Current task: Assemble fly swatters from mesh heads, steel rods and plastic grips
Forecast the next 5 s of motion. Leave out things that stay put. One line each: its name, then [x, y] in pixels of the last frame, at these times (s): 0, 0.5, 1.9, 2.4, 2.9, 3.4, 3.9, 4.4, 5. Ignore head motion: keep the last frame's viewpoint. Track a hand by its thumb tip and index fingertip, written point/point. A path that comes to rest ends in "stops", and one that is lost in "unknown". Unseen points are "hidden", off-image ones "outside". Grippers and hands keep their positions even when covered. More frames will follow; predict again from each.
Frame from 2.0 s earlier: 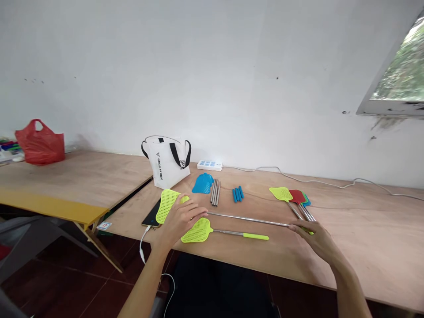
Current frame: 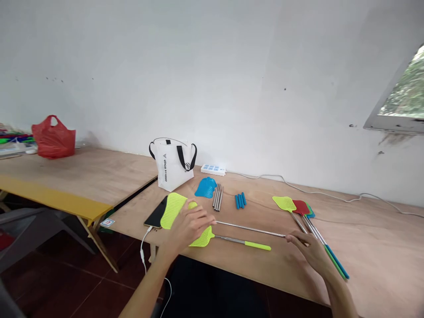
yellow-green telescopic fly swatter: [238, 227] [242, 239] [232, 227] [233, 227] [232, 225] [233, 231] [237, 234] [273, 216] [299, 225]
yellow-green telescopic fly swatter: [227, 238] [227, 238] [229, 235] [232, 238] [231, 236] [231, 234] [237, 236] [272, 218] [294, 226]
left hand: [217, 220]/[215, 224] [239, 236]/[235, 241] [224, 234]/[221, 238] [226, 237]/[224, 243] [226, 235]/[223, 231] [221, 232]/[222, 226] [210, 234]/[214, 221] [205, 215]/[205, 202] [208, 221]/[209, 217]
right hand: [284, 235]/[285, 243] [248, 236]/[248, 246] [244, 239]/[243, 242] [247, 240]/[243, 243] [242, 238]/[241, 239] [247, 237]/[245, 241] [254, 241]/[246, 237] [287, 230]/[281, 223] [309, 240]/[299, 233]

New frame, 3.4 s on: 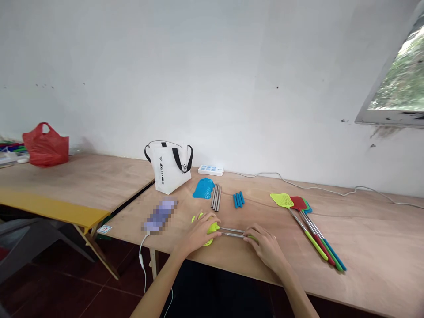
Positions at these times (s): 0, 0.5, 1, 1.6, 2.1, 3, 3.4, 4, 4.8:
yellow-green telescopic fly swatter: [231, 231] [236, 233] [271, 213] [296, 221] [298, 219] stops
yellow-green telescopic fly swatter: [230, 234] [236, 236] [270, 215] [292, 222] [293, 220] [296, 220] stops
steel rod: [215, 197] [215, 197] [215, 197] [215, 197] [215, 197] [215, 197] [215, 197] [215, 197] [242, 233]
steel rod: [213, 196] [213, 196] [213, 196] [213, 196] [213, 196] [213, 196] [213, 196] [213, 196] [232, 231]
left hand: [220, 232]/[221, 226] [209, 235]/[212, 221] [203, 216]/[203, 203] [206, 222]/[208, 217] [206, 222]/[208, 218] [206, 222]/[208, 218] [208, 222]/[210, 217] [223, 214]/[223, 204] [232, 240]/[249, 235]
right hand: [246, 236]/[244, 239] [253, 239]/[245, 236] [285, 227]/[279, 220] [307, 235]/[297, 229] [302, 231]/[297, 226] [305, 232]/[305, 226] [297, 227]/[299, 217] [259, 235]/[256, 227] [258, 234]/[255, 226]

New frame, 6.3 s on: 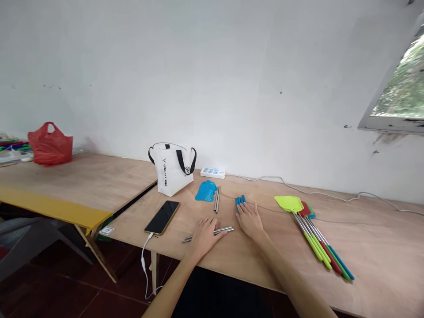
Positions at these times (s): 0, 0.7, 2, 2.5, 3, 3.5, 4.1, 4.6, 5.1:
steel rod: [213, 231] [219, 239] [238, 239] stops
steel rod: [208, 236] [216, 242] [235, 241] stops
blue plastic grip: [239, 202] [245, 233] [260, 230] stops
blue plastic grip: [237, 203] [243, 235] [257, 231] stops
blue mesh swatter head: [205, 192] [205, 192] [207, 190] [207, 187] [203, 192] [193, 225] [195, 226] [198, 224] [196, 222]
blue mesh swatter head: hidden hidden hidden hidden [202, 197] [190, 223] [189, 230] [188, 223] [189, 225]
left hand: [227, 231]/[216, 232] [235, 247]/[224, 241] [212, 197]/[200, 189] [214, 191]/[200, 184] [208, 199]/[197, 183] [193, 235]/[191, 209] [195, 241]/[190, 213] [189, 238]/[204, 211] [218, 225]/[227, 218]
right hand: [238, 213]/[235, 206] [256, 245]/[249, 240] [267, 239]/[261, 231] [264, 239]/[257, 229] [249, 249]/[246, 245] [251, 247]/[247, 241] [253, 246]/[249, 241] [253, 244]/[250, 239] [268, 237]/[260, 228]

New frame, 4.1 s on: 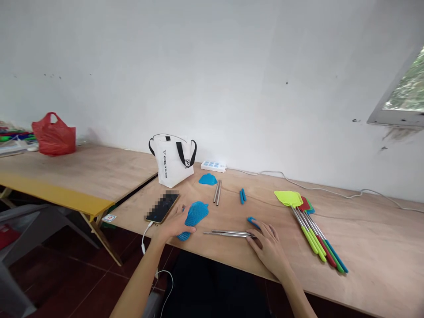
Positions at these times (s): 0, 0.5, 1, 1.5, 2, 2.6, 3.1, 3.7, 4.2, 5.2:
steel rod: [233, 232] [233, 232] [233, 232] [232, 225] [228, 226] [227, 221] stops
steel rod: [228, 235] [228, 235] [228, 235] [228, 226] [227, 228] [225, 224] [224, 226] [224, 225] [224, 226] [225, 231]
blue plastic grip: [256, 223] [256, 223] [258, 223] [261, 224] [262, 225] [261, 224] [256, 222] [258, 223] [254, 224] [246, 226]
blue plastic grip: [254, 224] [254, 224] [255, 224] [258, 224] [259, 226] [261, 232] [255, 246] [266, 230] [267, 231] [270, 233]
left hand: [193, 231]/[190, 204] [188, 228]/[203, 203] [216, 216]/[225, 210] [227, 226]/[229, 225] stops
right hand: [249, 237]/[246, 232] [250, 235]/[247, 230] [265, 229]/[257, 221] [268, 230]/[261, 223] [267, 229]/[266, 228] [270, 225]/[267, 225] [264, 226]/[260, 225] [266, 222]/[261, 224] unknown

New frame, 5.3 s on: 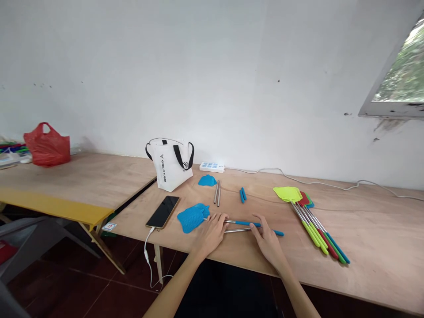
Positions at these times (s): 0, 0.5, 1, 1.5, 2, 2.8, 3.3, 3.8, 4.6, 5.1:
steel rod: [227, 231] [231, 237] [228, 230] [227, 227] [227, 228] [229, 227] [229, 228] [231, 223] stops
blue plastic grip: [273, 232] [269, 231] [270, 224] [260, 231] [254, 230] [252, 229] [249, 230] [253, 226] stops
left hand: [227, 223]/[228, 223] [232, 232]/[228, 227] [231, 232]/[233, 231] [230, 226]/[232, 229] [231, 228]/[232, 229] [229, 230]/[229, 229] [227, 229]/[236, 227] [221, 224]/[229, 221] [216, 219]/[221, 218] [199, 217]/[196, 204]
right hand: [252, 225]/[251, 217] [263, 228]/[263, 228] [277, 228]/[276, 228] [267, 234]/[268, 235] [261, 230]/[260, 237] [258, 231]/[254, 228] [253, 231]/[249, 231] [262, 229]/[254, 225] stops

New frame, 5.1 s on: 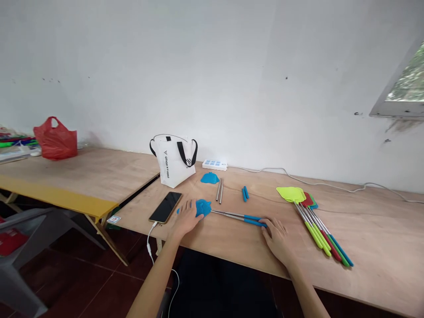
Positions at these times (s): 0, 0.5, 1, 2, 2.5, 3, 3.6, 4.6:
steel rod: [233, 217] [233, 218] [231, 229] [261, 229] [264, 237] [267, 238] [276, 240] [275, 242]
blue plastic grip: [255, 223] [255, 227] [254, 230] [288, 247] [290, 252] [295, 252] [316, 257] [309, 259]
blue mesh swatter head: [198, 209] [199, 211] [199, 211] [218, 212] [224, 217] [224, 217] [228, 218] [228, 216]
left hand: [201, 214]/[198, 201] [199, 217]/[196, 198] [195, 212]/[201, 198] [218, 199]/[216, 201] [225, 204]/[221, 206] [225, 204]/[222, 206] [229, 207]/[224, 209] [228, 208]/[223, 212]
right hand: [264, 227]/[259, 223] [259, 228]/[256, 226] [243, 233]/[238, 224] [251, 225]/[246, 225] [247, 226]/[251, 239] [248, 227]/[252, 240] [250, 229]/[255, 238] [254, 231]/[250, 236]

